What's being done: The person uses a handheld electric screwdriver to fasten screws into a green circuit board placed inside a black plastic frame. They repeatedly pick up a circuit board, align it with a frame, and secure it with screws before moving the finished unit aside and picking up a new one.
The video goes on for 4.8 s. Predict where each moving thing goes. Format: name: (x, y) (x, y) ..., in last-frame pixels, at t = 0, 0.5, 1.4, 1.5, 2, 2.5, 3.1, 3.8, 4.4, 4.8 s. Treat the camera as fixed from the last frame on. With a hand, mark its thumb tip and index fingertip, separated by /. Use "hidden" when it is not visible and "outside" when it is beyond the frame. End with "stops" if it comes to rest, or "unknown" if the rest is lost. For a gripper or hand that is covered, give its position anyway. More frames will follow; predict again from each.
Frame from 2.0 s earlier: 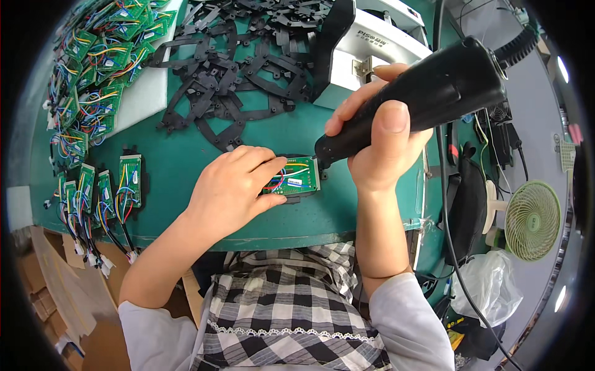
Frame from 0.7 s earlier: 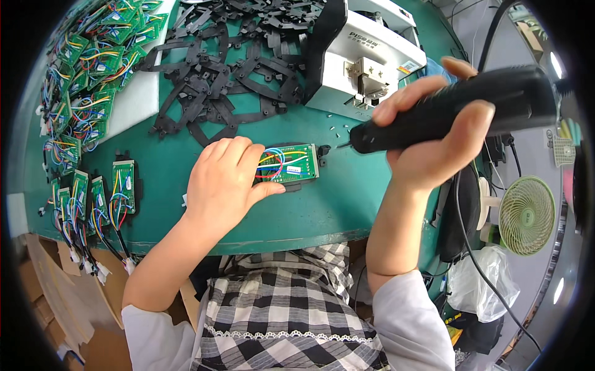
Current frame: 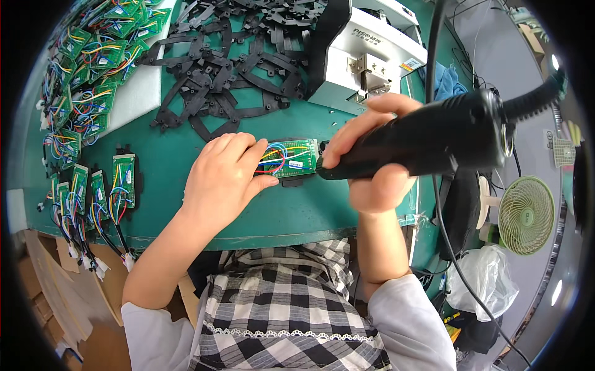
black electric screwdriver: (418, 141) (476, 73) (318, 43) (308, 40) (477, 71) (444, 91) (350, 100) (420, 136) (396, 115) (408, 120)
green circuit board in black frame: (288, 159) (299, 165) (297, 167) (296, 167) (298, 166) (300, 166) (296, 176) (296, 167) (96, 185) (96, 185)
left hand: (268, 184)/(263, 142) (278, 190)/(271, 159) (275, 189)/(272, 161) (274, 190)/(273, 160) (272, 179)/(269, 160) (271, 171)/(270, 160) (269, 167)/(268, 162) (274, 198)/(270, 161) (159, 115)/(154, 100) (157, 47)/(155, 43)
right hand: (399, 174)/(374, 92) (503, 50)/(472, 30) (251, 75)/(271, 35) (235, 93)/(253, 44) (524, 62)/(476, 25) (479, 70)/(427, 37) (300, 151)/(302, 75) (504, 137)/(437, 61) (450, 102)/(401, 68) (458, 113)/(415, 78)

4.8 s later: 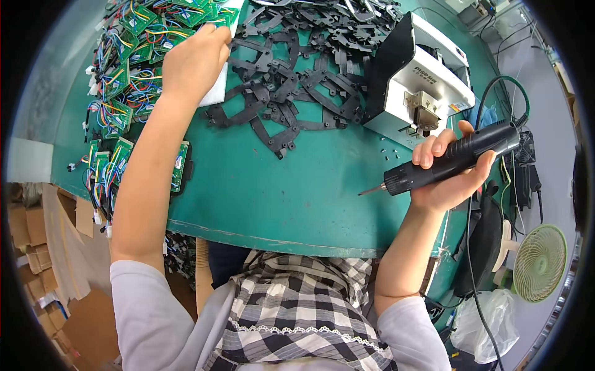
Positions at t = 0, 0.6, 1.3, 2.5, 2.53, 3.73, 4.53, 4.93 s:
black electric screwdriver: (451, 158) (451, 159) (459, 165) (469, 164) (476, 161) (478, 175) (459, 190) (457, 174)
green circuit board with wires: hidden hidden (145, 105) (203, 84) (206, 78) (327, 200) stops
left hand: (226, 43)/(224, 39) (250, 42)/(234, 19) (340, 203)/(352, 187) (188, 101)/(196, 67) (190, 97)/(196, 61) (307, 215)/(321, 185) stops
right hand: (494, 157)/(462, 119) (494, 156)/(462, 121) (506, 169)/(474, 120) (510, 165)/(480, 125) (518, 166)/(489, 125) (491, 193)/(462, 131) (431, 210)/(425, 137) (434, 210)/(412, 129)

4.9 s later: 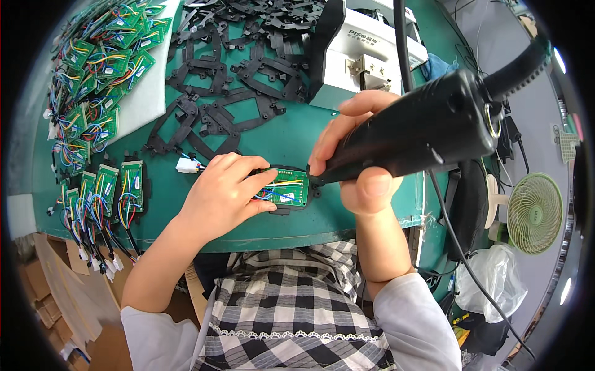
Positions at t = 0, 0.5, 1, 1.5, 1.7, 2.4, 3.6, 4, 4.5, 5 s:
black electric screwdriver: (409, 134) (486, 81) (471, 69) (432, 133) (427, 145) (490, 96) (322, 55) (456, 76) (466, 64) (362, 108)
black plastic frame: (289, 191) (307, 172) (309, 171) (308, 170) (308, 169) (306, 176) (301, 181) (304, 176) (304, 177) (301, 182)
green circuit board with wires: (282, 187) (300, 169) (302, 167) (302, 166) (302, 165) (301, 173) stops
left hand: (266, 210)/(273, 173) (285, 203)/(287, 161) (288, 195)/(287, 154) (285, 193)/(277, 153) (284, 193)/(277, 152) (276, 195)/(279, 165) (278, 191)/(283, 167) (285, 197)/(281, 167) (282, 174)/(277, 165) (276, 170)/(276, 164)
right hand: (380, 183)/(350, 96) (519, 73)/(482, 39) (494, 53)/(460, 26) (438, 151)/(406, 92) (428, 166)/(402, 101) (534, 92)/(490, 51) (260, 109)/(276, 59) (484, 57)/(438, 26) (487, 34)/(451, 23) (354, 131)/(324, 73)

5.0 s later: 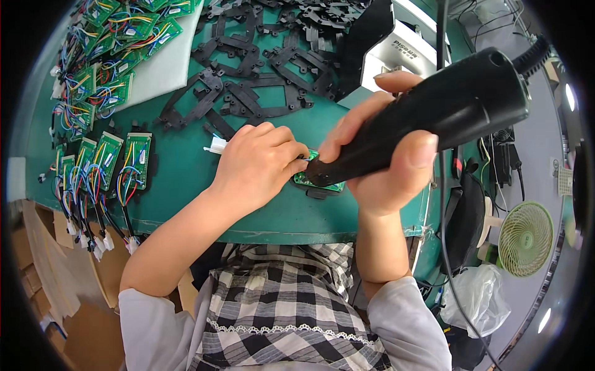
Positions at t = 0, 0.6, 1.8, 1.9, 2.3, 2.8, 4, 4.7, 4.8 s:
black electric screwdriver: (418, 119) (396, 122) (447, 140) (445, 138) (427, 132) (433, 140) (443, 144) (430, 116) (434, 115)
black plastic frame: (320, 179) (317, 185) (75, 125) (53, 153) hidden hidden hidden hidden hidden
green circuit board with wires: (319, 173) (314, 177) (71, 124) (48, 154) (54, 163) stops
black plastic frame: hidden hidden hidden hidden hidden hidden outside (308, 156) (317, 166)
left hand: (295, 164)/(297, 158) (294, 160)/(295, 160) (86, 134)/(67, 114) (55, 153)/(46, 149) (144, 101)/(133, 86) (205, 64)/(194, 61) outside (278, 176)/(300, 147) (283, 191)/(305, 145)
right hand: (425, 140)/(377, 77) (338, 195)/(326, 90) (499, 141)/(460, 95) (495, 138)/(457, 93) (479, 130)/(443, 94) (479, 140)/(448, 103) (481, 139)/(460, 107) (453, 87)/(436, 81) (456, 93)/(437, 87)

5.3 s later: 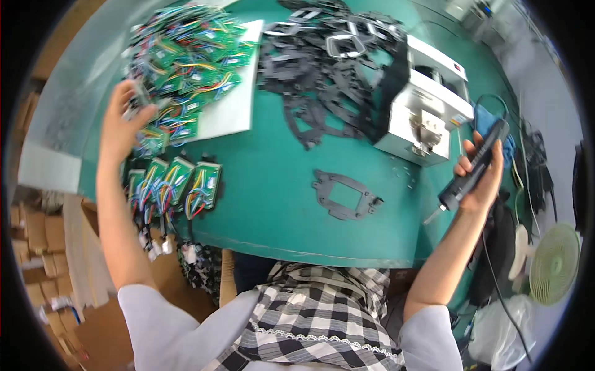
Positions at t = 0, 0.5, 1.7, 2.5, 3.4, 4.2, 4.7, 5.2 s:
black electric screwdriver: (474, 165) (459, 137) (494, 122) (491, 114) (475, 163) (470, 168) (484, 170) (485, 172)
black plastic frame: (346, 196) (346, 196) (346, 196) (346, 196) (346, 196) (346, 196) (360, 206) (359, 207)
green circuit board with wires: (138, 98) (252, 106) (341, 182) (338, 173) (361, 203) (361, 203) (358, 204) (357, 192)
left hand: (149, 106)/(136, 84) (239, 119)/(240, 86) (334, 211)/(325, 168) (329, 193)/(321, 163) (377, 203)/(375, 180) (376, 199)/(366, 189) (344, 226)/(352, 191) (341, 214)/(336, 182)
right hand: (499, 145)/(476, 133) (473, 114)/(456, 110) (505, 112)/(492, 88) (499, 97)/(489, 80) (527, 172)/(490, 120) (526, 178)/(490, 125) (526, 168)/(498, 134) (522, 172)/(497, 137)

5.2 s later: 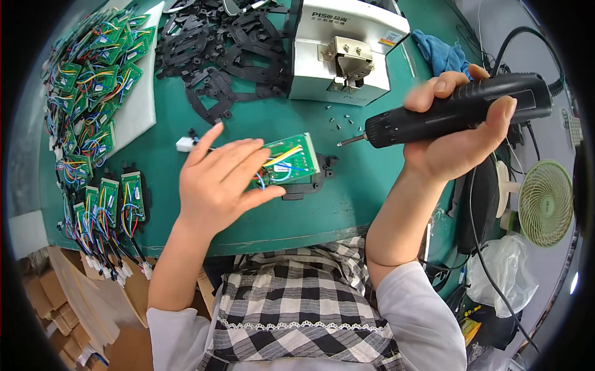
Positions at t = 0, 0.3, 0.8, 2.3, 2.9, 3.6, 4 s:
black electric screwdriver: (457, 109) (445, 103) (428, 93) (401, 84) (466, 30) (431, 108) (417, 141)
black plastic frame: (297, 176) (300, 175) (302, 176) (300, 174) (301, 174) (299, 160) (298, 159)
green circuit board with wires: (289, 160) (297, 173) (298, 174) (297, 172) (297, 171) (296, 157) (295, 157)
left hand: (277, 189)/(261, 154) (285, 198)/(276, 166) (287, 197)/(282, 166) (289, 195)/(285, 163) (279, 199)/(272, 155) (281, 185)/(269, 148) (281, 186)/(270, 148)
right hand: (513, 109)/(467, 63) (483, 99)/(432, 53) (428, 102)/(398, 52) (351, 127)/(344, 64) (506, 5)/outside (421, 102)/(406, 66) (390, 174)/(381, 98)

